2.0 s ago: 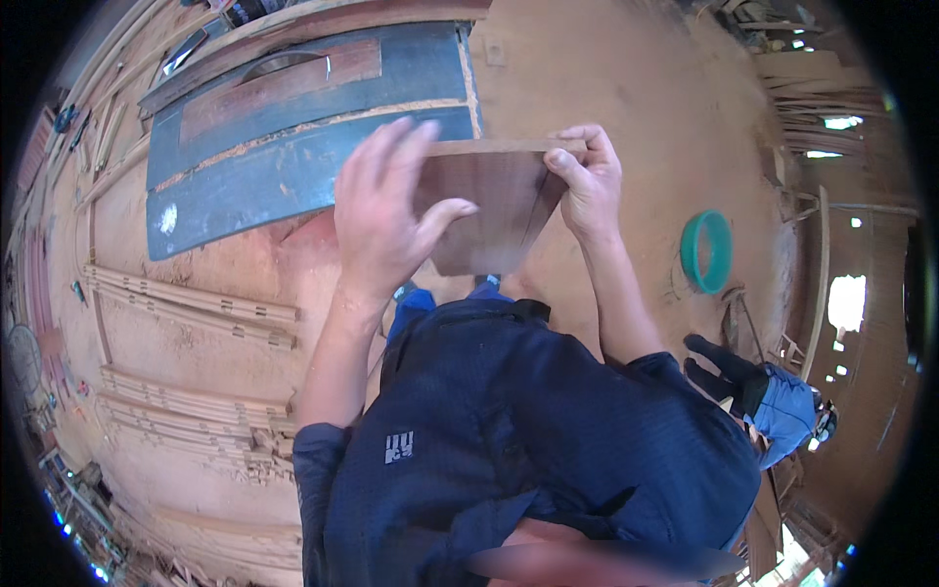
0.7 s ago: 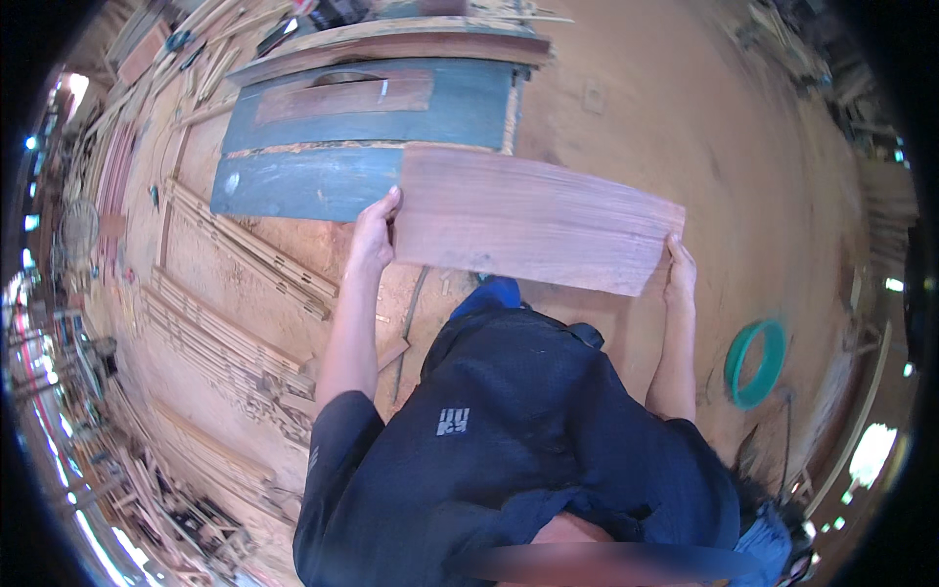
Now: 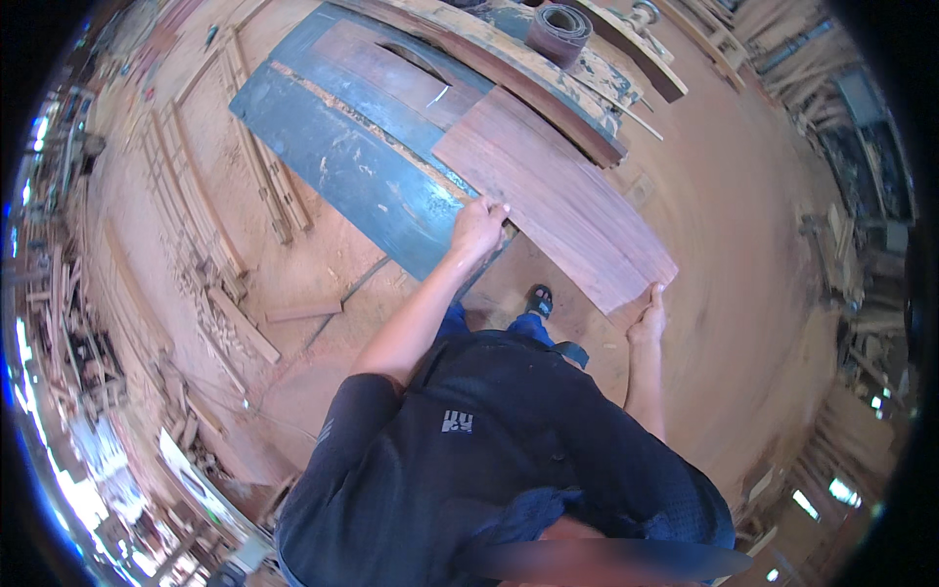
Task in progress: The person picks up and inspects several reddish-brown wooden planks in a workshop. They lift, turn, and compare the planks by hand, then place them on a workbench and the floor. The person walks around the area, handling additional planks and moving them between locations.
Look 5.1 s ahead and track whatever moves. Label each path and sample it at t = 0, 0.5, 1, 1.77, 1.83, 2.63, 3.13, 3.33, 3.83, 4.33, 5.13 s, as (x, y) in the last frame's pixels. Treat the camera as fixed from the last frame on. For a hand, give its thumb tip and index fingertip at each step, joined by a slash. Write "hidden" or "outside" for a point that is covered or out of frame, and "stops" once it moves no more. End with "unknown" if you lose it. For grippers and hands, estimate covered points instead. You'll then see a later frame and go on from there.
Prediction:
wide reddish-brown wooden plank: (558, 198) (569, 205) (558, 205) (416, 246) (403, 250) (422, 244) (433, 242) (438, 257) stops
narrow reddish-brown wooden batten: (304, 311) (304, 311) (304, 311) (304, 311) (304, 311) (290, 332) (253, 344) (338, 288) (569, 190) (568, 157) (518, 90)
left hand: (508, 205)/(503, 219) (501, 197)/(497, 209) (493, 200)/(491, 210) (363, 337)/(364, 348) (354, 331)/(354, 342) (320, 334)/(324, 329) (363, 376)/(354, 342) (474, 391)/(472, 346) (631, 298)/(627, 291) (577, 267)/(559, 262) (474, 313)/(475, 304)
right hand: (658, 282)/(643, 280) (634, 281)/(622, 272) (620, 285)/(611, 279) (530, 313)/(533, 323) (502, 309)/(509, 320) (533, 285)/(553, 296) (575, 314)/(566, 312) (553, 309)/(537, 306) (645, 292)/(622, 268) (623, 239)/(630, 239) (593, 157)/(602, 160)

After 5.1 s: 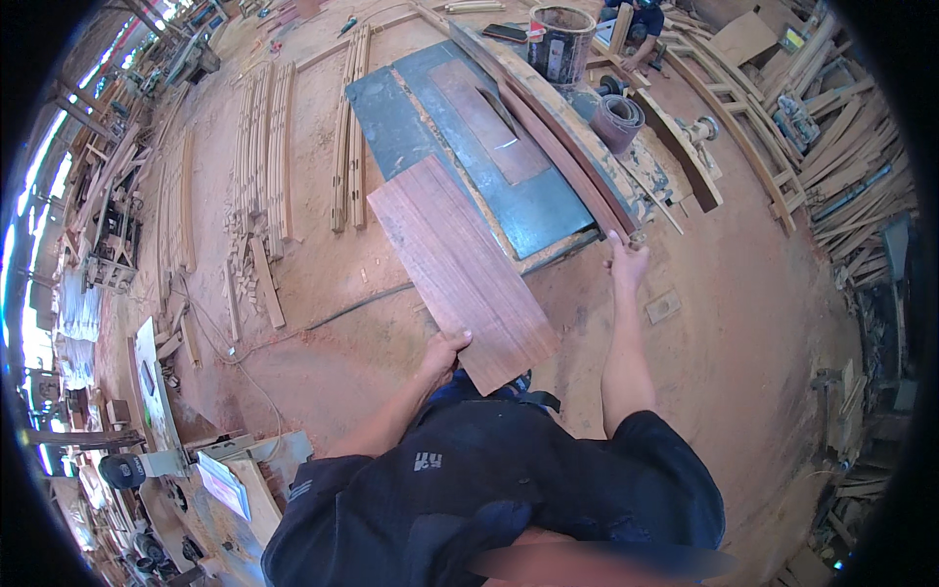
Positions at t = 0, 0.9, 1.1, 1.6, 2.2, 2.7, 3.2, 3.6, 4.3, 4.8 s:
wide reddish-brown wooden plank: (462, 273) (503, 264) (508, 263) (525, 261) (560, 242) (562, 242) (559, 242) (558, 241) (556, 254) (543, 245)
left hand: (469, 333)/(474, 328) (508, 331)/(512, 327) (520, 332)/(524, 329) (534, 333)/(535, 330) (577, 313)/(576, 312) (524, 227)/(511, 254) (516, 231)/(508, 251) (515, 232)/(509, 249) (545, 281)/(541, 292) (548, 278)/(544, 284)
right hand: (616, 235)/(626, 244) (614, 247)/(624, 245) (615, 239)/(620, 240) (615, 239)/(620, 245) (646, 326)/(646, 334) (589, 354)/(579, 359) (585, 363)/(572, 372) (599, 365)/(590, 382) (629, 329)/(636, 328) (607, 222)/(632, 228)

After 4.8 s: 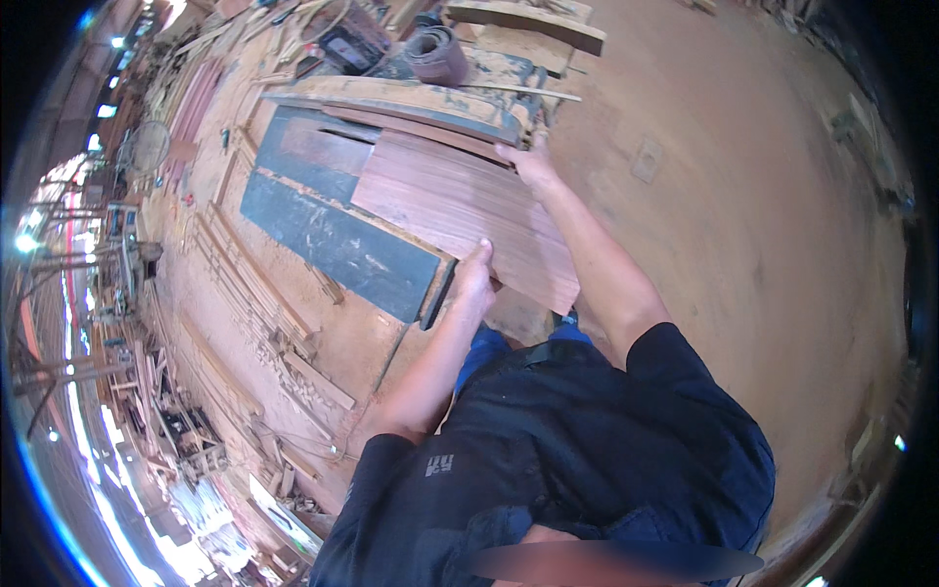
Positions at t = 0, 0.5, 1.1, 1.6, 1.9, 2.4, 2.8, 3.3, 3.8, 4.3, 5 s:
wide reddish-brown wooden plank: (462, 213) (477, 214) (479, 223) (473, 245) (474, 245) (475, 248) (464, 246) (457, 242) (464, 250) (473, 248) (468, 227)
narrow reddish-brown wooden batten: (418, 129) (465, 141) (538, 168) (573, 215) (574, 213) (586, 217) (564, 236) (545, 231) (551, 220) (492, 165) (429, 131)
left hand: (486, 239)/(492, 242) (485, 238)/(495, 238) (478, 256)/(485, 253) (452, 280)/(469, 274) (449, 278)/(467, 268) (447, 276)/(465, 267) (454, 270)/(475, 256) (455, 267)/(478, 252) (446, 273)/(468, 258) (450, 275)/(468, 270) (491, 265)/(497, 261)
right hand: (495, 150)/(530, 131) (563, 181)/(563, 175) (659, 234)/(660, 220) (691, 291)/(685, 271) (705, 302)/(682, 276) (694, 309)/(680, 285) (629, 316)/(663, 284) (619, 322)/(663, 275) (637, 297)/(662, 274) (588, 223)/(601, 219) (511, 165)/(531, 167)

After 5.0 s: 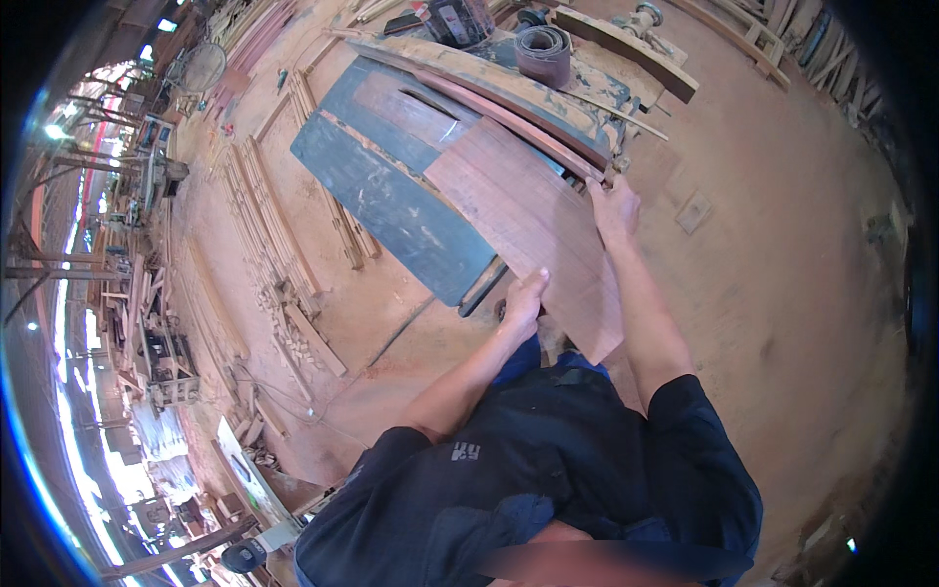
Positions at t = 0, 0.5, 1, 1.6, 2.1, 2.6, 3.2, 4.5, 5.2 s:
wide reddish-brown wooden plank: (531, 227) (545, 214) (555, 217) (552, 207) (544, 201) (541, 201) (549, 204) (555, 229) (544, 204)
narrow reddish-brown wooden batten: (514, 123) (509, 111) (509, 111) (509, 111) (509, 111) (509, 111) (509, 111) (504, 107) (562, 133)
left hand: (544, 270)/(548, 268) (568, 255)/(575, 260) (550, 252)/(542, 277) (490, 198)/(489, 228) (485, 193)/(487, 221) (485, 194)/(486, 223) (531, 238)/(529, 263) (596, 299)/(594, 291) (590, 265)/(589, 265)
right hand: (592, 181)/(608, 187) (620, 195)/(632, 184) (631, 314)/(624, 326) (616, 321)/(618, 331) (616, 309)/(613, 317) (619, 309)/(610, 319) (638, 287)/(631, 294) (580, 161)/(594, 154) (657, 213)/(671, 207)

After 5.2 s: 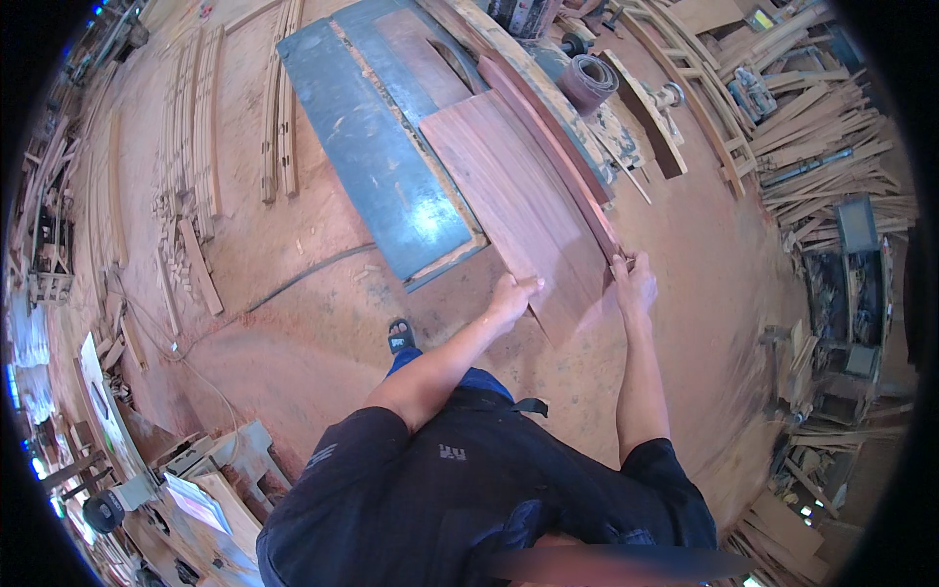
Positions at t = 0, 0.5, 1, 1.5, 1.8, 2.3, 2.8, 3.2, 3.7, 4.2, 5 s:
wide reddish-brown wooden plank: (516, 210) (517, 206) (519, 206) (516, 200) (513, 197) (508, 189) (500, 178) (492, 163) (480, 144) (463, 125) (453, 109)
narrow reddish-brown wooden batten: (558, 154) (512, 98) stops
left hand: (541, 282)/(536, 281) (537, 272)/(536, 279) (476, 192)/(463, 222) (477, 193)/(463, 221) (477, 192)/(461, 214) (470, 183)/(457, 209) (461, 167)/(448, 187) (450, 149)/(439, 167) (436, 129)/(425, 150) (424, 110)/(413, 132) (415, 95)/(406, 114)
right hand: (618, 259)/(629, 258) (569, 327)/(554, 341) (546, 331)/(538, 340) (547, 333)/(540, 346) (546, 331)/(539, 343) (541, 324)/(533, 334) (529, 308)/(522, 319) (518, 286)/(511, 298) (505, 264)/(498, 276) (492, 238)/(484, 250) (480, 216)/(473, 228)

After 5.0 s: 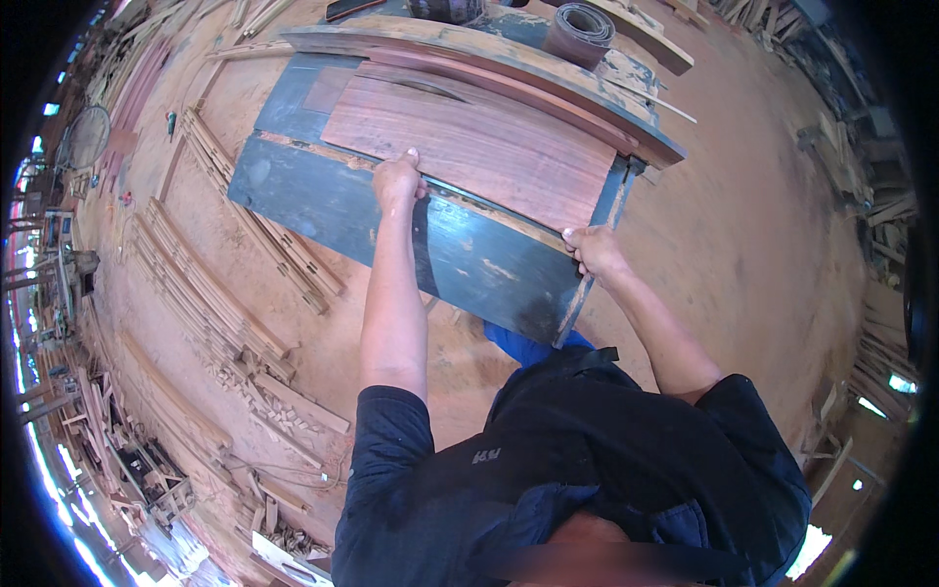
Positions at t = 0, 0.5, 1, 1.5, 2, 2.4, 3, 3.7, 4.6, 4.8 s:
wide reddish-brown wooden plank: (467, 141) (447, 137) (432, 132) (408, 120) (389, 116) (369, 111) (342, 115) (323, 155) (316, 205) (316, 205)
thin reddish-brown wooden offcut: hidden hidden hidden hidden hidden (394, 78) (394, 78) (394, 78) (380, 73) (370, 70)
left hand: (413, 150)/(419, 175) (439, 161)/(439, 185) (442, 160)/(442, 182) (445, 161)/(447, 181) (419, 149)/(420, 168) (392, 143)/(394, 158) (347, 150)/(346, 168) (257, 129)/(255, 124) (299, 74)/(299, 55) (284, 69)/(285, 50)
right hand: (566, 231)/(569, 248) (542, 221)/(544, 236) (524, 210)/(527, 227) (495, 194)/(502, 213) (469, 184)/(476, 203) (440, 176)/(447, 191) (408, 165)/(416, 182) (376, 225)/(383, 242) (432, 381)/(426, 393) (440, 392)/(432, 404)

